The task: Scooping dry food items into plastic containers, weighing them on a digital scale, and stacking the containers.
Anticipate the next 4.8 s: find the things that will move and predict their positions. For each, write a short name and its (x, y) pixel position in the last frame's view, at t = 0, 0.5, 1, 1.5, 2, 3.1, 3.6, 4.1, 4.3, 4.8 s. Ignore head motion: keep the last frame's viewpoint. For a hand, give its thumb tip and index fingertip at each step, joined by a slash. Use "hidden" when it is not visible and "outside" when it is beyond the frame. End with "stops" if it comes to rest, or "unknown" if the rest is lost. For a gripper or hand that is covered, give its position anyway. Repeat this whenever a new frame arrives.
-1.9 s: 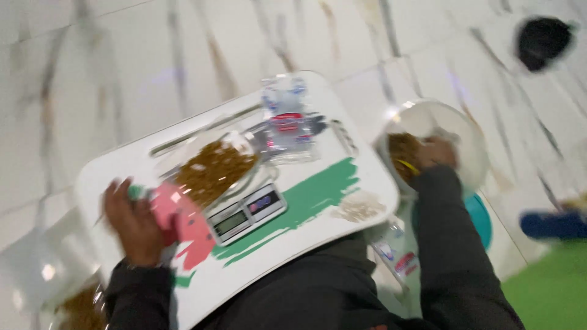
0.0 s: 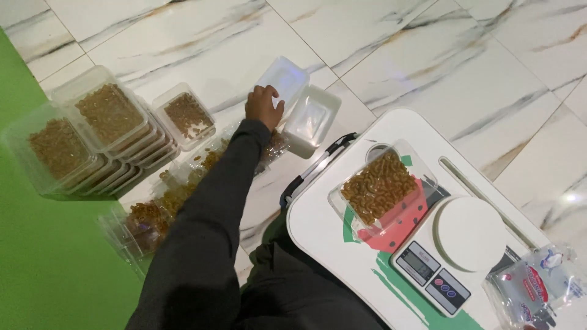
clear plastic container of macaroni: (378, 191) (378, 191) (378, 191) (350, 173) (344, 180) (344, 192) (348, 187) (347, 199) stops
clear plastic lid: (283, 82) (286, 80) (346, 161) (383, 177) (381, 188) (391, 205) (401, 202) (394, 213) (389, 211) (389, 211)
left hand: (282, 103)/(275, 98) (289, 106)/(270, 88) (340, 186)/(320, 150) (369, 231)/(353, 194) (361, 235)/(348, 198) (354, 252)/(347, 211) (357, 260)/(355, 200) (347, 218)/(344, 168) (345, 199)/(349, 166) (344, 194)/(349, 163)

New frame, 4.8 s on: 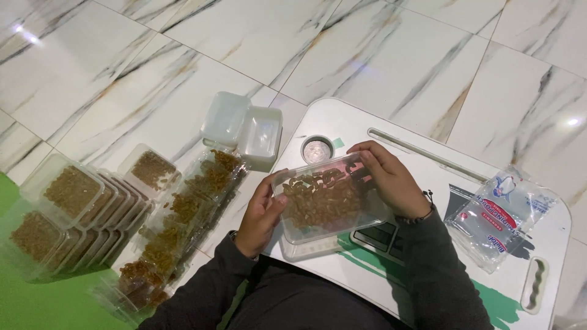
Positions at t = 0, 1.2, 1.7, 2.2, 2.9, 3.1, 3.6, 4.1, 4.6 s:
clear plastic container of macaroni: (330, 200) (296, 161) (297, 164) (293, 157) (291, 145) (281, 148) (212, 135) (143, 162) (142, 165)
clear plastic lid: (330, 198) (296, 158) (297, 161) (290, 155) (288, 142) (279, 146) (209, 133) (141, 160) (140, 163)
left hand: (285, 198)/(284, 169) (274, 191)/(275, 170) (272, 194)/(276, 181) (299, 203)/(297, 175) (325, 214)/(330, 198) (316, 202)/(323, 189) (243, 168)/(256, 169) (160, 160)/(170, 161) (157, 167)/(173, 165)
right hand: (366, 150)/(352, 154) (329, 200)/(353, 128) (359, 154)/(344, 143) (348, 167)/(346, 153) (352, 163)/(348, 159) (339, 173)/(336, 164) (310, 195)/(305, 184) (299, 209)/(294, 203) (299, 209)/(295, 205)

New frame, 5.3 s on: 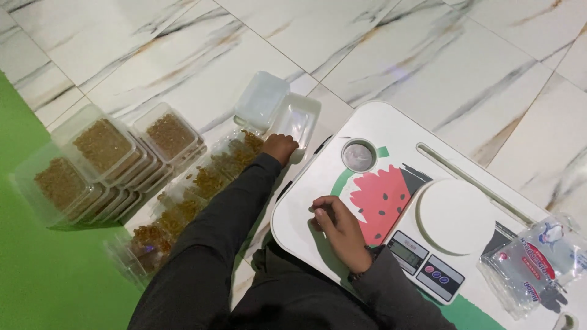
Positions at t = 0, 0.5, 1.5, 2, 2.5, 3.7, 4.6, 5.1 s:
clear rectangular plastic container: (296, 122) (297, 121) (468, 212) (461, 207) stops
left hand: (287, 149)/(295, 146) (292, 144)/(297, 141) (410, 217)/(416, 220) (410, 214)/(433, 214) (380, 143)/(382, 120) (371, 138)/(373, 121) (367, 138)/(367, 120) (376, 143)/(379, 125)
right hand: (317, 209)/(314, 205) (320, 210)/(316, 205) (301, 225)/(301, 228) (301, 216)/(300, 227) outside/(544, 329) outside outside outside

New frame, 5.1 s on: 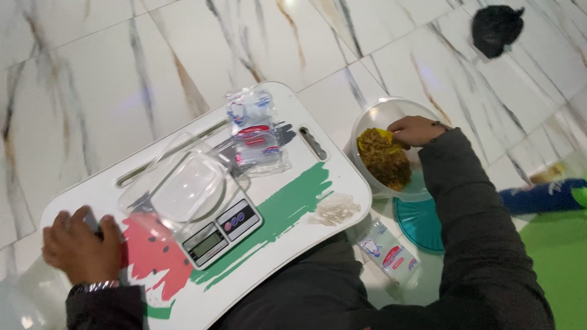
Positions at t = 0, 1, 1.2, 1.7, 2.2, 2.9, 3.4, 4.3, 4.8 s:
yellow plastic scoop: (376, 142) (151, 193) (143, 195) (193, 126) (391, 111) (373, 166) (372, 151) (314, 131) (166, 175)
left hand: (106, 220)/(85, 212) (108, 219)/(86, 213) (106, 220)/(88, 213) (107, 222)/(83, 214) (109, 222)/(85, 213) (98, 222)/(76, 215) (99, 222)/(77, 214) (99, 226)/(75, 217) (103, 223)/(80, 218)
right hand: (398, 140)/(391, 141) (199, 160)/(200, 152) (192, 167)/(190, 153) (255, 106)/(236, 93) (414, 112)/(418, 106) (381, 168)/(377, 161) (386, 151)/(387, 154) (345, 122)/(343, 122) (213, 147)/(223, 142)

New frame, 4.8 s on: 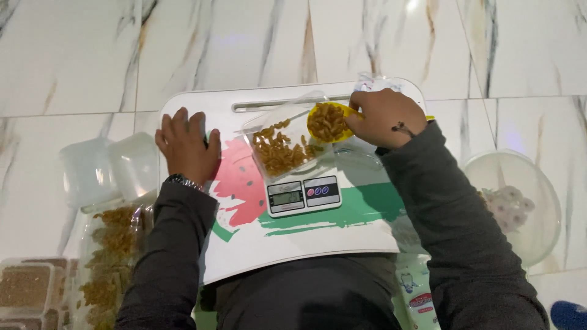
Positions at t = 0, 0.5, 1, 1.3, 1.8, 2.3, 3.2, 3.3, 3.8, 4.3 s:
yellow plastic scoop: (331, 122) (324, 112) (383, 97) (481, 118) (487, 196) (471, 206) (449, 191) (444, 195) (470, 194) (445, 116)
left hand: (217, 132)/(202, 118) (216, 131)/(202, 117) (218, 133)/(202, 115) (220, 133)/(203, 114) (222, 133)/(204, 114) (222, 133)/(206, 114) (206, 126)/(196, 112) (207, 125)/(196, 111) (219, 129)/(206, 111) (270, 197)/(235, 136)
right hand: (353, 117)/(360, 117) (347, 113)/(352, 105) (411, 102)/(412, 89) (503, 129)/(512, 119) (501, 206)/(514, 209) (479, 232)/(475, 221) (466, 203)/(470, 193) (456, 207)/(455, 198) (494, 195)/(490, 193) (475, 131)/(471, 116)

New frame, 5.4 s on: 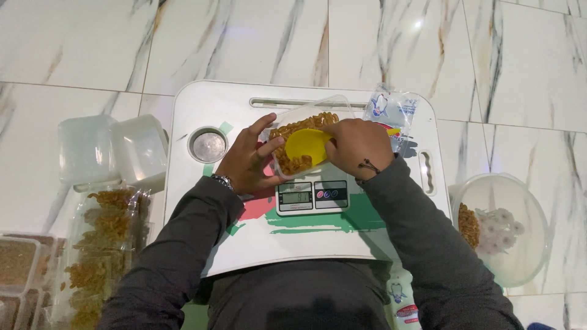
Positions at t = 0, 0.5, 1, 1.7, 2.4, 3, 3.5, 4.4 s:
yellow plastic scoop: (307, 147) (306, 144) (423, 150) (521, 195) (297, 149) (308, 141) (403, 141) (505, 166)
left hand: (287, 174)/(283, 143) (288, 177)/(283, 143) (247, 125)/(240, 106) (256, 124)/(247, 110) (290, 174)/(280, 134) (293, 183)/(282, 136) (249, 127)/(245, 111) (275, 166)/(276, 133)
right hand: (332, 142)/(328, 130) (330, 138)/(328, 128) (450, 165)/(449, 148) (540, 220)/(544, 204) (325, 158)/(313, 131) (339, 139)/(330, 126) (432, 157)/(426, 136) (523, 194)/(526, 170)

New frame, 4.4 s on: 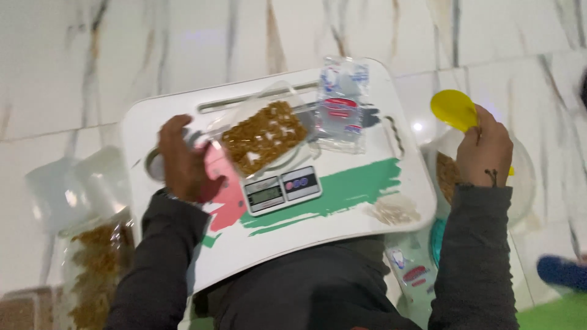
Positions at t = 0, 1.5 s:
yellow plastic scoop: (455, 110) (243, 153)
left hand: (224, 174)/(210, 143) (243, 178)/(214, 142)
right hand: (477, 134)/(475, 109) (265, 140)/(262, 130)

